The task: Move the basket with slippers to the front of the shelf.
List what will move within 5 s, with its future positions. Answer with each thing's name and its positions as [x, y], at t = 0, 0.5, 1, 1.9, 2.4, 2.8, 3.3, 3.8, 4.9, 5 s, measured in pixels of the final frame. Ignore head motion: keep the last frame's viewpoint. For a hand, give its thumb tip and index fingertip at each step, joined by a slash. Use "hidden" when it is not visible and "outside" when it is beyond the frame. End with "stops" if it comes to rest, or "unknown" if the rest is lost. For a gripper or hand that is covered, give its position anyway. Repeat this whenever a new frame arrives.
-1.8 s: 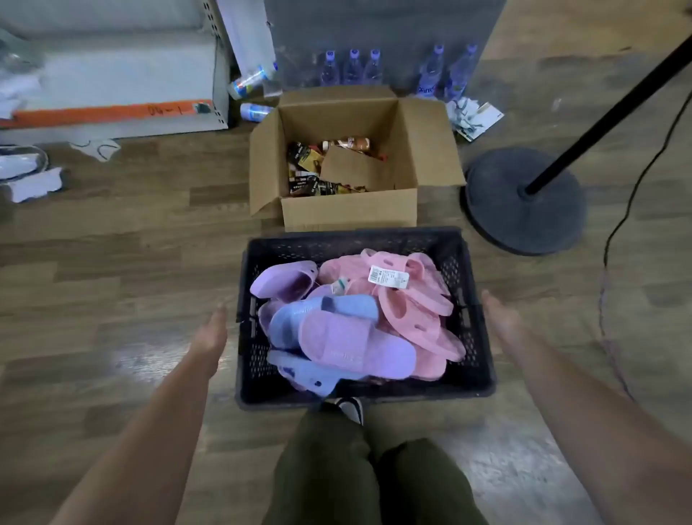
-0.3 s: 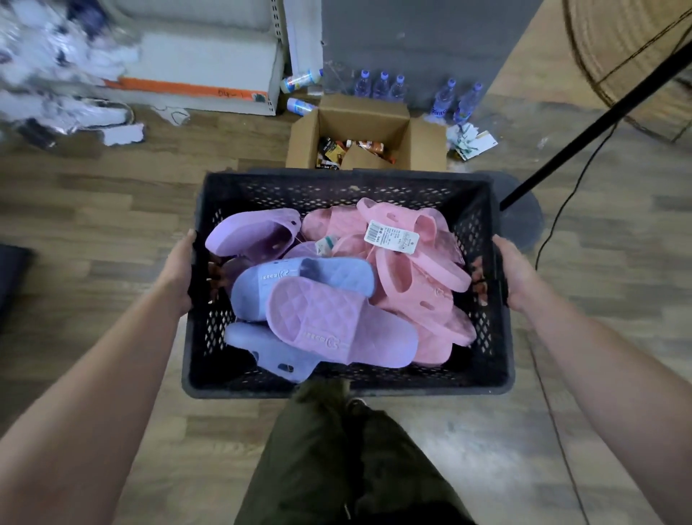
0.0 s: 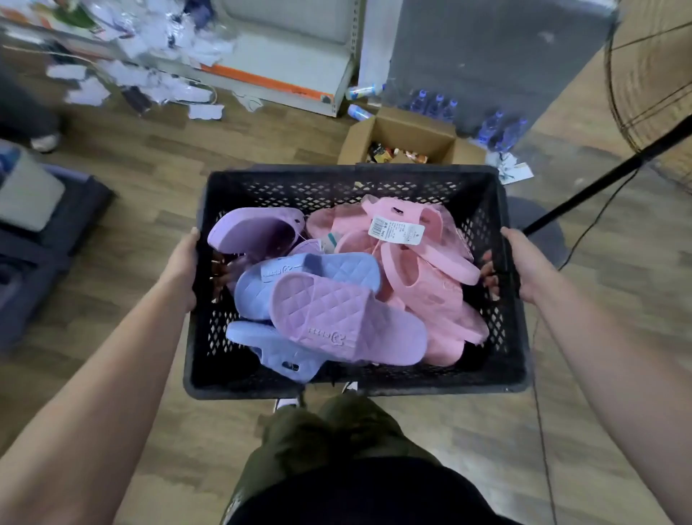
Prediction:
black plastic basket: [356, 281] [145, 443] outside outside outside outside outside outside outside outside
left hand: [197, 232]/[233, 252] outside outside unknown
right hand: [500, 227]/[488, 258] [289, 290]/[291, 333] outside outside outside outside outside outside outside outside

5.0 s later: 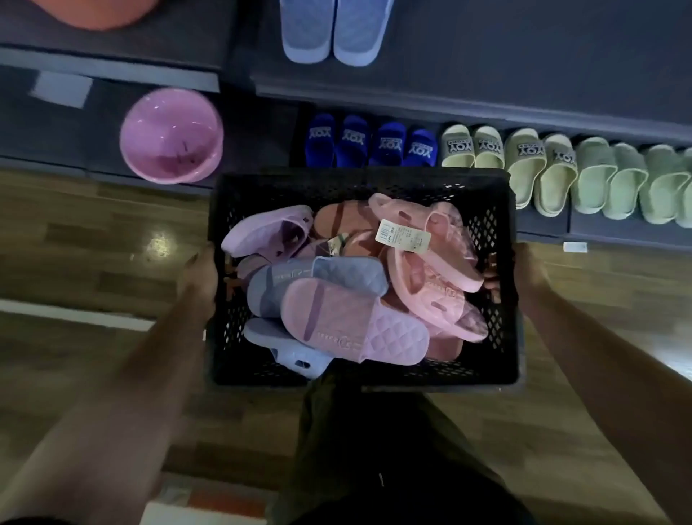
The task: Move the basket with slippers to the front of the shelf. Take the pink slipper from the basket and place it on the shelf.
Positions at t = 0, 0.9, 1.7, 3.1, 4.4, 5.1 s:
black plastic basket: [363, 279] [361, 268] [375, 264] stops
pink quilted slipper: [430, 240] [430, 240] [430, 240] [407, 249] [453, 261] [477, 253]
pink quilted slipper: [434, 296] [434, 296] [434, 296] [434, 296] [403, 283] [410, 272]
left hand: [211, 246]/[231, 260] [274, 240]/[279, 247] [277, 241]/[277, 251] [372, 261]/[371, 259] [388, 265]/[373, 272] [400, 230]/[394, 227]
right hand: [507, 251]/[491, 263] [455, 265]/[444, 272] [466, 266]/[459, 274] [411, 233]/[415, 237] [463, 256]/[466, 252] [487, 245]/[481, 241]

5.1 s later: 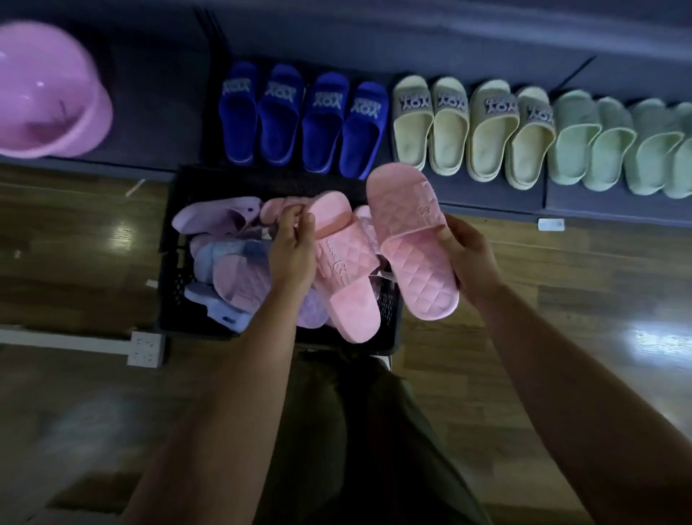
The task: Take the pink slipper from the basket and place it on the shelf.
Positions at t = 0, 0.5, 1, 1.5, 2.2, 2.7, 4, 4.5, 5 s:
pink quilted slipper: [412, 240] [579, 46] hidden hidden hidden hidden hidden hidden hidden
pink quilted slipper: [341, 266] [361, 136] hidden hidden hidden hidden hidden hidden hidden
left hand: [308, 211]/[306, 206] outside unknown

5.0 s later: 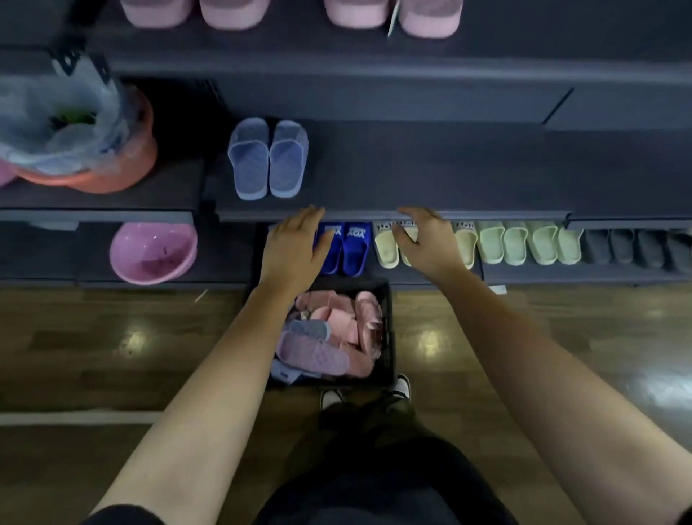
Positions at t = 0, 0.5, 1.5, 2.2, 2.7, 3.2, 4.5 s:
pink quilted slipper: [369, 323] [369, 323] [371, 326] [365, 328] [365, 328] [385, 331] [390, 330]
pink quilted slipper: [355, 363] [355, 363] [355, 363] [355, 363] [355, 363] [355, 363] [355, 343]
left hand: [329, 231]/[318, 212] [315, 308]/[307, 302] [328, 319]/[325, 314] [329, 323]/[325, 318] [330, 329]/[326, 325] [332, 328]/[328, 326] [332, 324]/[325, 329]
right hand: [397, 226]/[400, 210] [374, 298]/[376, 295] [368, 311]/[371, 302] [359, 322]/[366, 308] [357, 324]/[373, 314] [372, 314]/[379, 295] [380, 313]/[389, 302]

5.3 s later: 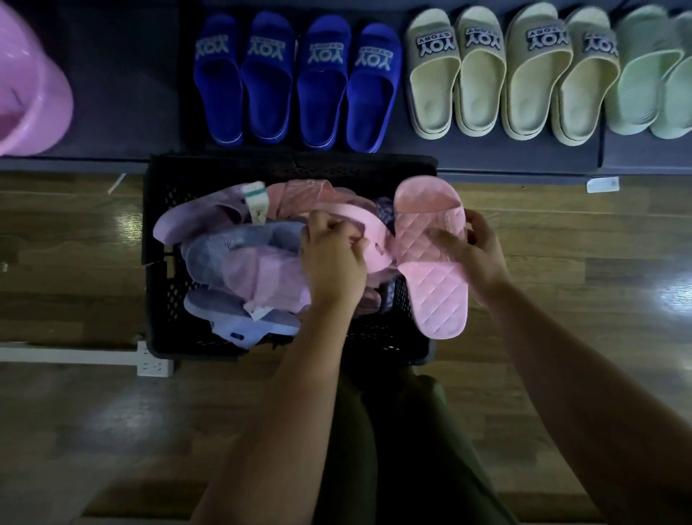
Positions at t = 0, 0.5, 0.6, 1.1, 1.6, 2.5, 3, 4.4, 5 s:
pink quilted slipper: [430, 257] [401, 258] [403, 257] [415, 247] hidden hidden hidden hidden hidden
pink quilted slipper: [355, 238] [340, 248] [343, 251] [343, 237] hidden hidden hidden hidden hidden
left hand: [359, 239]/[354, 236] [349, 216]/[341, 212] [350, 225]/[344, 214] [332, 224]/[332, 221] unknown
right hand: [428, 235]/[446, 217] [398, 233]/[414, 218] [398, 234]/[413, 219] [413, 219]/[418, 202] unknown

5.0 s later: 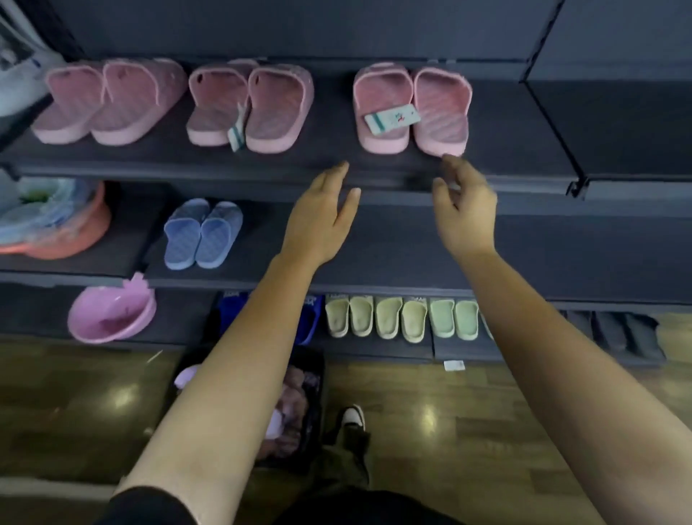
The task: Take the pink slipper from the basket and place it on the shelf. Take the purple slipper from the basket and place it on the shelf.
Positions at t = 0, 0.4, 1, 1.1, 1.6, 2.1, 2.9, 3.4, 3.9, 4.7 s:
pink quilted slipper: hidden [288, 397] [288, 397] [288, 397] [288, 397] [279, 397] [282, 399] [272, 407] [283, 419] [272, 403]
left hand: [354, 189]/[343, 163] [268, 317]/[261, 293] [159, 368]/[162, 347] [159, 374]/[163, 354] [209, 392]/[212, 380] [233, 384]/[235, 378] [235, 394]/[237, 390] [229, 399]/[231, 394] [219, 409]/[218, 401] [201, 409]/[201, 402]
right hand: [441, 180]/[444, 159] [354, 303]/[354, 285] [242, 363]/[251, 353] [242, 370]/[248, 361] [265, 389]/[269, 386] [271, 383]/[277, 382] [284, 385]/[289, 392] [278, 389]/[282, 397] [287, 401]/[296, 405] [245, 405]/[248, 410]

